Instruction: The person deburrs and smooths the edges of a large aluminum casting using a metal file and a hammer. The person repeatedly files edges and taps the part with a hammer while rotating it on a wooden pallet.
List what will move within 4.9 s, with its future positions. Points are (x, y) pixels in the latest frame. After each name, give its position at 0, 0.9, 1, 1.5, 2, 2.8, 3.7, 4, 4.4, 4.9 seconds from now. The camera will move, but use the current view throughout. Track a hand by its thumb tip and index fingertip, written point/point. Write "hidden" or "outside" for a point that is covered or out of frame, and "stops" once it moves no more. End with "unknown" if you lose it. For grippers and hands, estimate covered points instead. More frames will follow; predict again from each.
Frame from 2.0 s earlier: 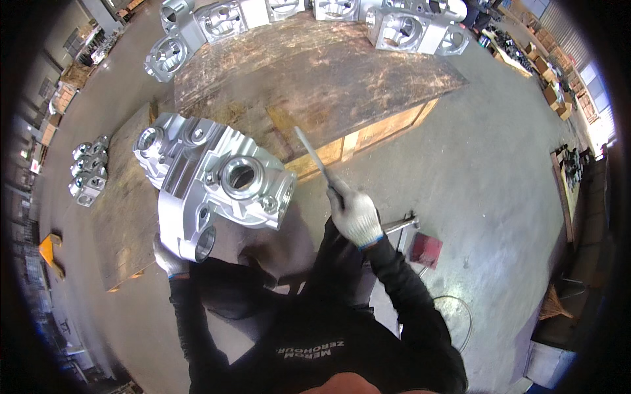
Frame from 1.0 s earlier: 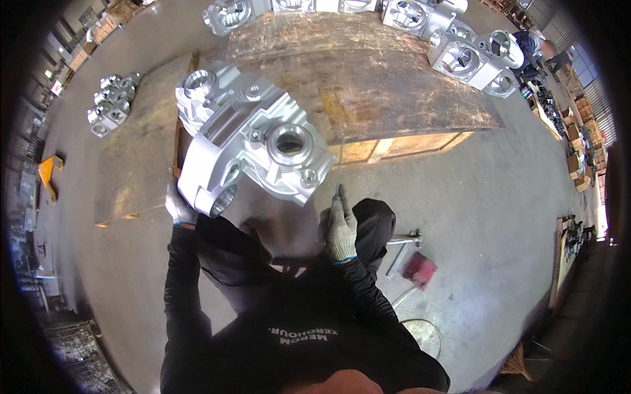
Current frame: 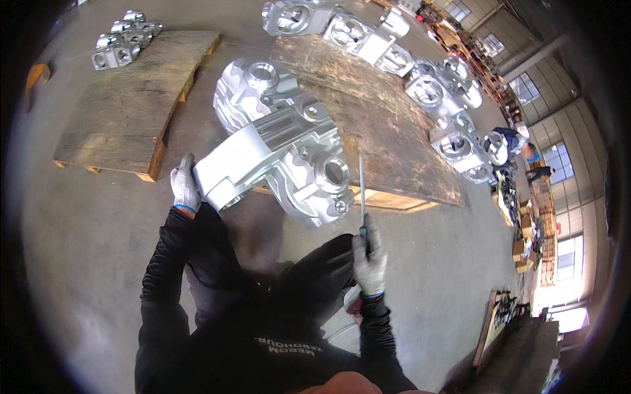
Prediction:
metal file with green and black handle: (363, 202) (400, 195) (387, 172) (336, 157) (338, 163) (282, 91) (302, 67) (295, 59) (284, 51) (269, 58)
left hand: (189, 153)/(194, 164) (192, 154)/(198, 165) (192, 153)/(198, 164) (195, 154)/(200, 165) (194, 153)/(199, 164) (201, 152)/(204, 164) (201, 155)/(204, 165) (201, 157)/(202, 168) (202, 166)/(202, 177) (205, 165)/(204, 179)
right hand: (358, 239)/(370, 218) (421, 219)/(415, 194) (413, 201)/(411, 184) (368, 172)/(358, 151) (362, 177)/(365, 170) (308, 91)/(305, 87) (346, 84)/(335, 66) (318, 74)/(318, 56) (292, 45)/(296, 41) (251, 50)/(256, 51)

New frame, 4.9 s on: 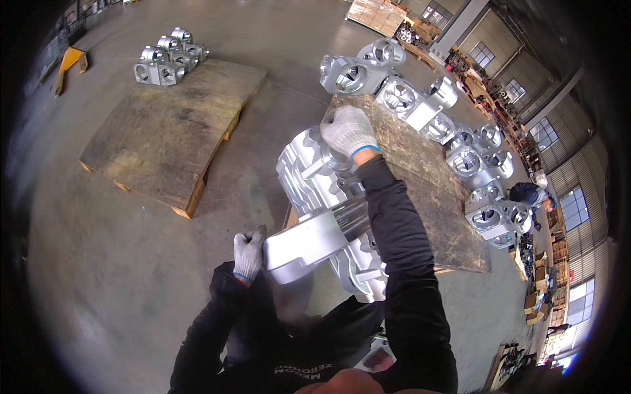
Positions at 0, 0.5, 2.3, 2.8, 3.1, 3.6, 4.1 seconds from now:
metal file with green and black handle: (342, 132) (328, 141) (284, 146) (285, 151) (305, 145) (348, 134) (362, 138)
left hand: (261, 227)/(257, 240) (268, 226)/(265, 238) (270, 225)/(268, 237) (271, 230)/(273, 249) (266, 231)/(265, 243) (254, 225)/(247, 233) (251, 226)/(243, 235)
right hand: (329, 124)/(331, 123) (331, 139)/(333, 140) (303, 156)/(298, 149) (291, 163)/(295, 161) (271, 158)/(271, 155) (361, 142)/(354, 132) (370, 136)/(375, 138)

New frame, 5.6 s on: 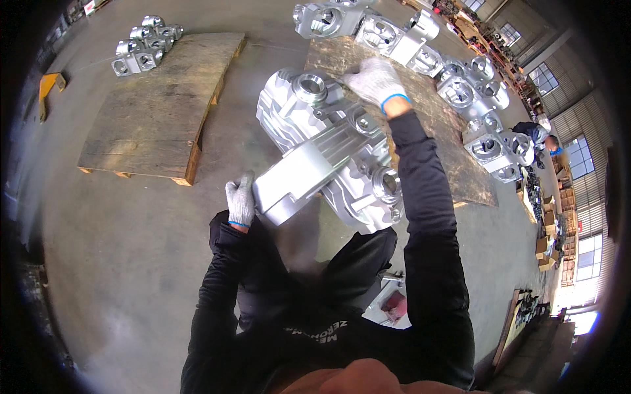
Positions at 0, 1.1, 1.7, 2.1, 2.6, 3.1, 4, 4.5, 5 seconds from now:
metal file with green and black handle: (343, 79) hidden (337, 83) (343, 76) (355, 87) (368, 99) (393, 132) (398, 154) (407, 160)
left hand: (247, 169)/(249, 183) (247, 167)/(246, 177) (250, 171)/(251, 183) (259, 167)/(257, 178) (249, 174)/(250, 189) (243, 168)/(239, 179) (242, 167)/(240, 174) (241, 169)/(243, 178) (239, 168)/(237, 174)
right hand: (347, 79)/(357, 79) (358, 92)/(364, 89) (337, 79)/(342, 86) (339, 72)/(340, 73) (359, 105)/(369, 108) (375, 105)/(378, 104) (390, 138)/(390, 136) (399, 157)/(401, 159) (406, 164)/(406, 159)

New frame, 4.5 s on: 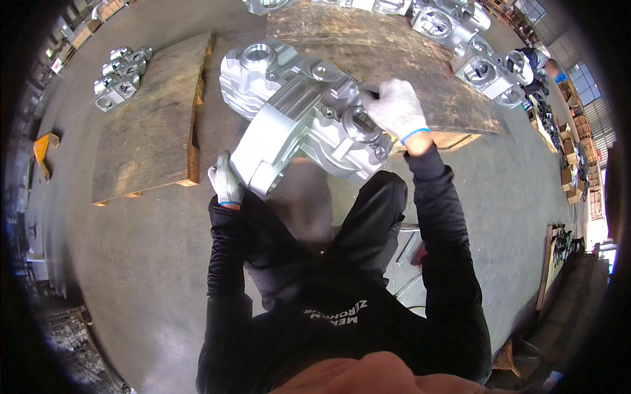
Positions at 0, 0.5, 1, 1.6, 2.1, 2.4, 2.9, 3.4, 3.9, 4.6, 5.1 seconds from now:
large aluminum casting: (299, 111) (298, 112) (297, 111) (290, 114) (282, 116) (287, 114) (323, 83) (328, 65) (335, 61) (323, 65) (332, 60)
metal file with green and black handle: (365, 90) (377, 94) (376, 101) (392, 122) (398, 134) (400, 141) (436, 160) (419, 171) (422, 162) (435, 128) (442, 88)
left hand: (225, 151)/(230, 159) (223, 151)/(225, 158) (222, 151)/(228, 159) (215, 154)/(225, 156) (210, 154)/(219, 149) (206, 148)/(216, 147) (245, 39)/(251, 39) outside outside (238, 39)/(236, 37) (231, 54)/(233, 58)
right hand: (366, 92)/(372, 95) (376, 98)/(377, 93) (382, 106)/(382, 100) (394, 128)/(389, 125) (401, 140)/(397, 133) (408, 151)/(404, 142) (434, 185)/(425, 171) (411, 199)/(410, 190) (413, 184)/(412, 171) (403, 135)/(407, 133) (406, 92)/(410, 102)

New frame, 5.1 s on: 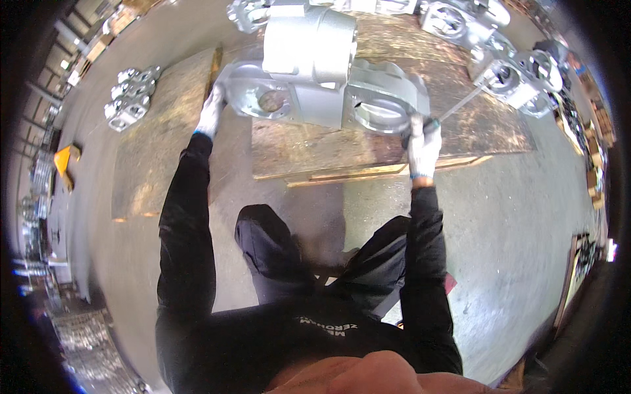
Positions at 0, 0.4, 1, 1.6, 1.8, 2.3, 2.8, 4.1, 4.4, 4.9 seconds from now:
large aluminum casting: (320, 84) (326, 88) (342, 124) (338, 127) (338, 127) (338, 127) (343, 124) (345, 96) (344, 101) (348, 120)
metal file with green and black handle: (456, 106) (450, 85) (480, 134) (308, 212) (297, 214) (393, 193) (466, 116) (439, 69) (432, 66) (467, 105)
left hand: (217, 84)/(225, 85) (219, 98)/(234, 91) (245, 151)/(241, 144) (299, 180)/(305, 174) (281, 176)/(293, 181) (253, 185)/(265, 184) (241, 149)/(241, 137) (264, 66)/(252, 59) (291, 108)/(275, 122) (283, 111)/(266, 122)
right hand: (411, 115)/(418, 124) (418, 95)/(422, 101) (452, 127)/(446, 133) (311, 234)/(315, 206) (306, 219)/(306, 233) (370, 219)/(373, 216) (457, 119)/(446, 123) (426, 83)/(430, 86) (422, 76)/(426, 81) (460, 120)/(463, 124)

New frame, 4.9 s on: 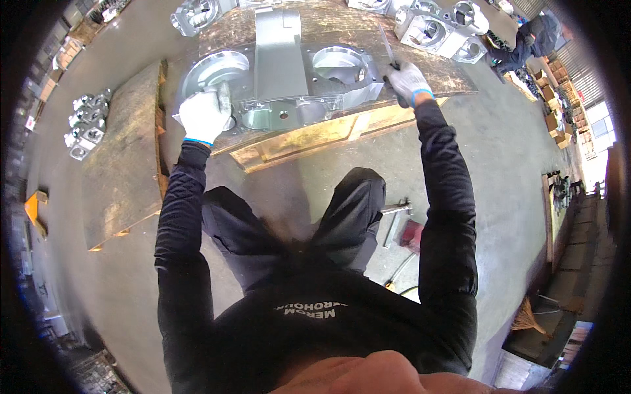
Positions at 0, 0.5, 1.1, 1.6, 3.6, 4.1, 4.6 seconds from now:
large aluminum casting: (281, 81) (280, 81) (283, 79) (280, 79) (264, 78) (263, 73) (265, 78)
metal file with green and black handle: (390, 54) (396, 85) (376, 62) (382, 73) (359, 52) (333, 48) (378, 72)
right hand: (386, 67)/(391, 73) (406, 103)/(406, 85) (389, 80)/(385, 70) (396, 95)/(391, 86) (365, 51)/(371, 53) (339, 57)/(343, 51) (390, 79)/(393, 83)

